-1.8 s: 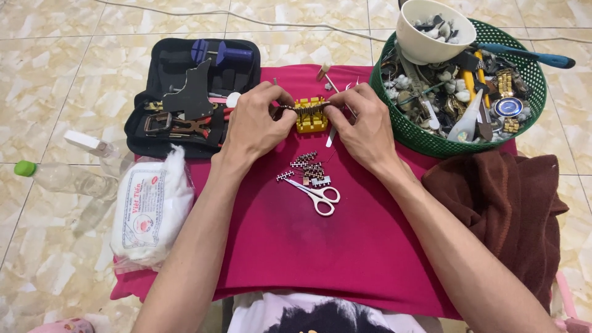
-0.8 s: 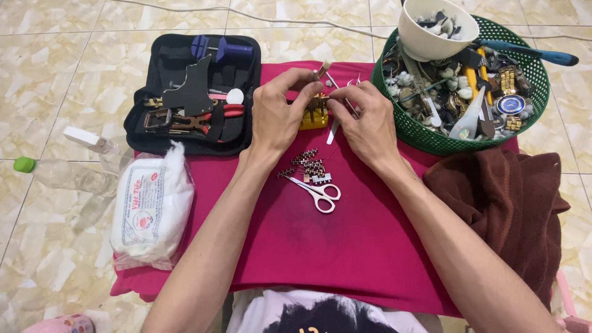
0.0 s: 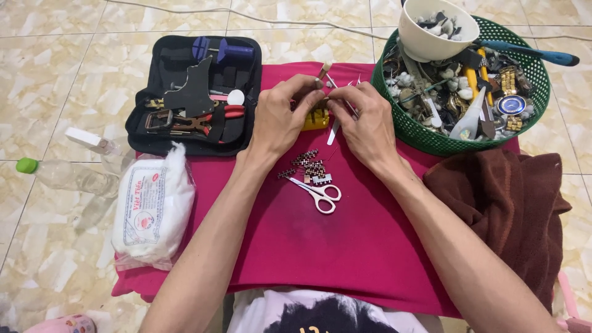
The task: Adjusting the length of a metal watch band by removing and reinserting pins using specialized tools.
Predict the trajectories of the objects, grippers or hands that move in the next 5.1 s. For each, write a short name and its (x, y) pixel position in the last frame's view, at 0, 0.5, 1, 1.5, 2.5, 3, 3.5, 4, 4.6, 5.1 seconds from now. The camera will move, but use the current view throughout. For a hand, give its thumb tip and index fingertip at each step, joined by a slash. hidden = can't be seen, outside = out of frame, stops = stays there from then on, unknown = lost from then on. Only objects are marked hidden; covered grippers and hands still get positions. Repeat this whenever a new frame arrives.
small watchmaker's hammer: (334, 84) (334, 84) (334, 84) (351, 88) (350, 94) (355, 92) (365, 89) (357, 94) (364, 91) (352, 97)
right hand: (331, 103)/(327, 95) (328, 102)/(326, 98) (329, 102)/(327, 98) (352, 103)/(348, 85) (367, 106)/(357, 98) (371, 106)/(364, 99) (381, 106)/(375, 98) (373, 108)/(365, 107) (380, 109)/(373, 103) (367, 112)/(362, 106)

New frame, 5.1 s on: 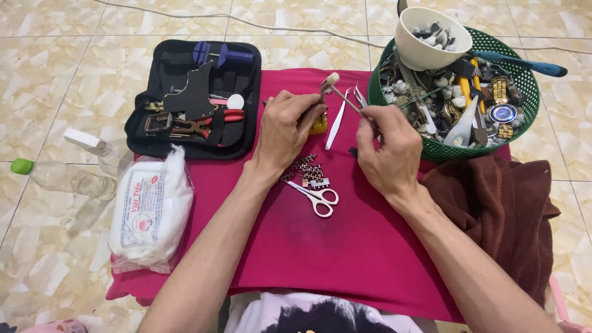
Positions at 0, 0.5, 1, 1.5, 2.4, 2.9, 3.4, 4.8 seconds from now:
small watchmaker's hammer: (352, 105) (359, 97) (338, 114) (322, 102) stops
thin metal pin punch: (323, 95) (321, 98) (297, 84) (288, 79) (293, 80) (310, 89) (303, 85) (308, 89)
left hand: (324, 105)/(322, 98) (323, 107)/(317, 104) (309, 92)/(306, 96) (302, 87)/(303, 95) (307, 89)/(306, 93) (320, 99)/(318, 100) (313, 90)/(309, 92) (315, 96)/(314, 98)
right hand: (364, 118)/(360, 113) (369, 116)/(367, 106) (349, 125)/(347, 113) (318, 111)/(320, 109) (323, 149)/(326, 147) (320, 115)/(324, 100) (324, 132)/(322, 130) (313, 115)/(312, 109)

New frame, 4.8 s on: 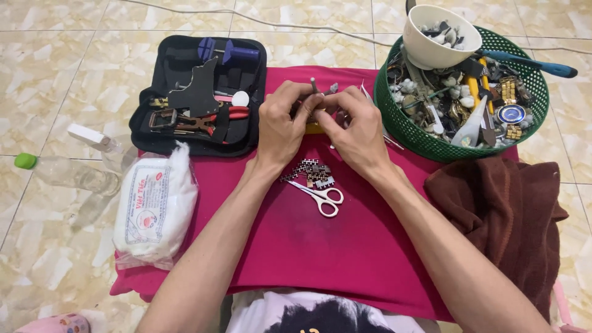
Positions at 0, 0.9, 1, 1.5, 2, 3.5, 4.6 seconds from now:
thin metal pin punch: (314, 87) (289, 76) (289, 74) (294, 53) (295, 51) (302, 74) (314, 86)
left hand: (322, 94)/(320, 96) (300, 83)/(299, 92) (298, 83)/(298, 90) (305, 64)/(300, 71) (306, 64)/(301, 70) (303, 80)/(308, 79) (322, 90)/(322, 89)
right hand: (319, 113)/(318, 107) (321, 110)/(318, 100) (323, 110)/(318, 100) (327, 104)/(326, 95) (330, 108)/(326, 101) (339, 115)/(333, 106) (345, 114)/(335, 102)

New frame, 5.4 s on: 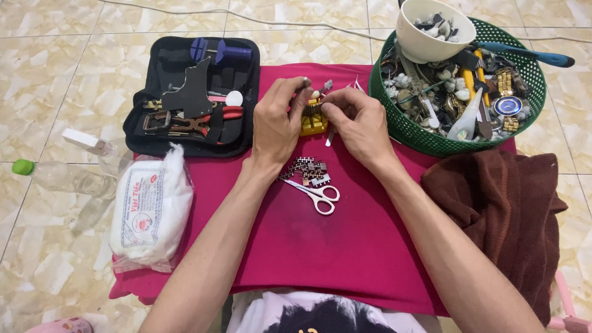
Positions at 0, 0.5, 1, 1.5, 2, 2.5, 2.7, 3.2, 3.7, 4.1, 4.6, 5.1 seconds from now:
small watchmaker's hammer: (319, 94) (319, 94) (319, 94) (319, 94) (319, 94) (319, 94) (319, 94) (334, 102) (341, 106) (345, 97) (348, 93) (353, 96)
thin metal pin punch: (306, 84) (302, 82) (304, 83) (310, 81) (312, 81) (317, 86) (320, 88) (317, 89) (318, 93) (320, 91) stops
left hand: (310, 87)/(310, 82) (306, 86)/(307, 83) (309, 87)/(307, 82) (320, 88)/(319, 83) (322, 89)/(320, 83) (327, 95)/(322, 91) (327, 97)/(324, 91) (327, 96)/(323, 93) (326, 97)/(319, 98) (324, 96)/(322, 92) (324, 97)/(326, 92) (324, 98)/(327, 93)
right hand: (328, 108)/(324, 101) (327, 111)/(321, 102) (328, 111)/(320, 101) (328, 113)/(320, 104) (328, 111)/(323, 104) (328, 112)/(322, 104) (345, 95)/(338, 91) (348, 111)/(341, 104) (351, 114)/(347, 107) (357, 106)/(348, 97) (366, 110)/(357, 96) (370, 111)/(360, 97)

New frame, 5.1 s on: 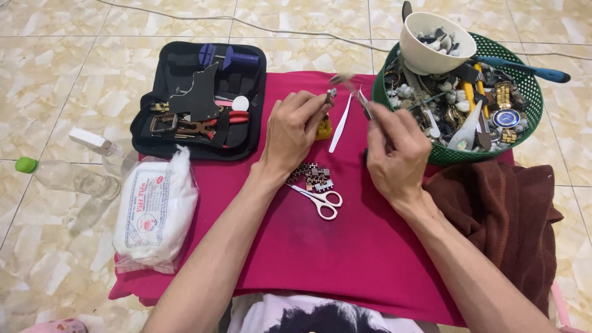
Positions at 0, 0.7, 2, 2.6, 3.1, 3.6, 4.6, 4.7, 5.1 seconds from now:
metal watch band: hidden hidden hidden hidden hidden (319, 113) (308, 106) (312, 109) (318, 113)
small watchmaker's hammer: (363, 103) (358, 105) (364, 102) (359, 107) (358, 106) (343, 121) (334, 117) stops
thin metal pin punch: (328, 97) (327, 98) (326, 99) (327, 99) (328, 102) (313, 91) (294, 81) (303, 86) (313, 90)
left hand: (330, 104)/(332, 100) (329, 104)/(333, 99) (327, 106)/(332, 101) (328, 107)/(330, 104) (331, 112)/(328, 106) (324, 102)/(324, 99) (309, 88)/(310, 89) (316, 94)/(314, 92) (323, 99)/(323, 99)
right hand: (374, 118)/(365, 104) (369, 118)/(362, 108) (374, 118)/(364, 109) (367, 122)/(359, 114) (366, 119)/(359, 110) (353, 123)/(345, 114) (325, 168)/(326, 165) (328, 151)/(326, 149) (325, 113)/(322, 112)

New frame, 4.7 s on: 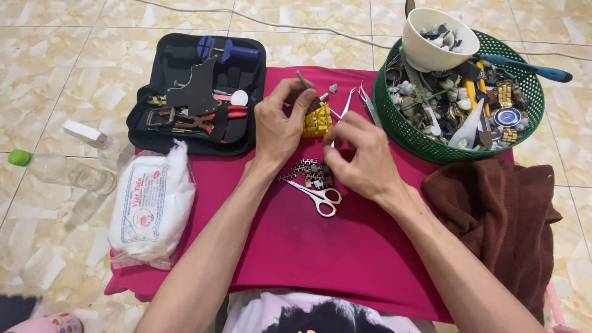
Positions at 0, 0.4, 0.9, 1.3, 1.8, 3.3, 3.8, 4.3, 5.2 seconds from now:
metal watch band: (313, 105) (318, 109) (314, 111) (319, 112) (313, 110) (325, 109) stops
thin metal pin punch: (303, 81) (314, 86) (307, 81) (314, 85) (306, 82) (314, 85) stops
left hand: (316, 90)/(315, 88) (324, 95)/(324, 95) (321, 92)/(314, 91) (329, 97)/(322, 94) (319, 89)/(315, 89) (322, 93)/(326, 90) (321, 92)/(322, 91) (320, 92)/(320, 92) (325, 96)/(327, 86)
right hand: (328, 149)/(326, 147) (326, 110)/(323, 109) (321, 151)/(323, 149) (329, 117)/(327, 106) (336, 110)/(335, 110) (336, 111)/(333, 104) (340, 112)/(335, 106) stops

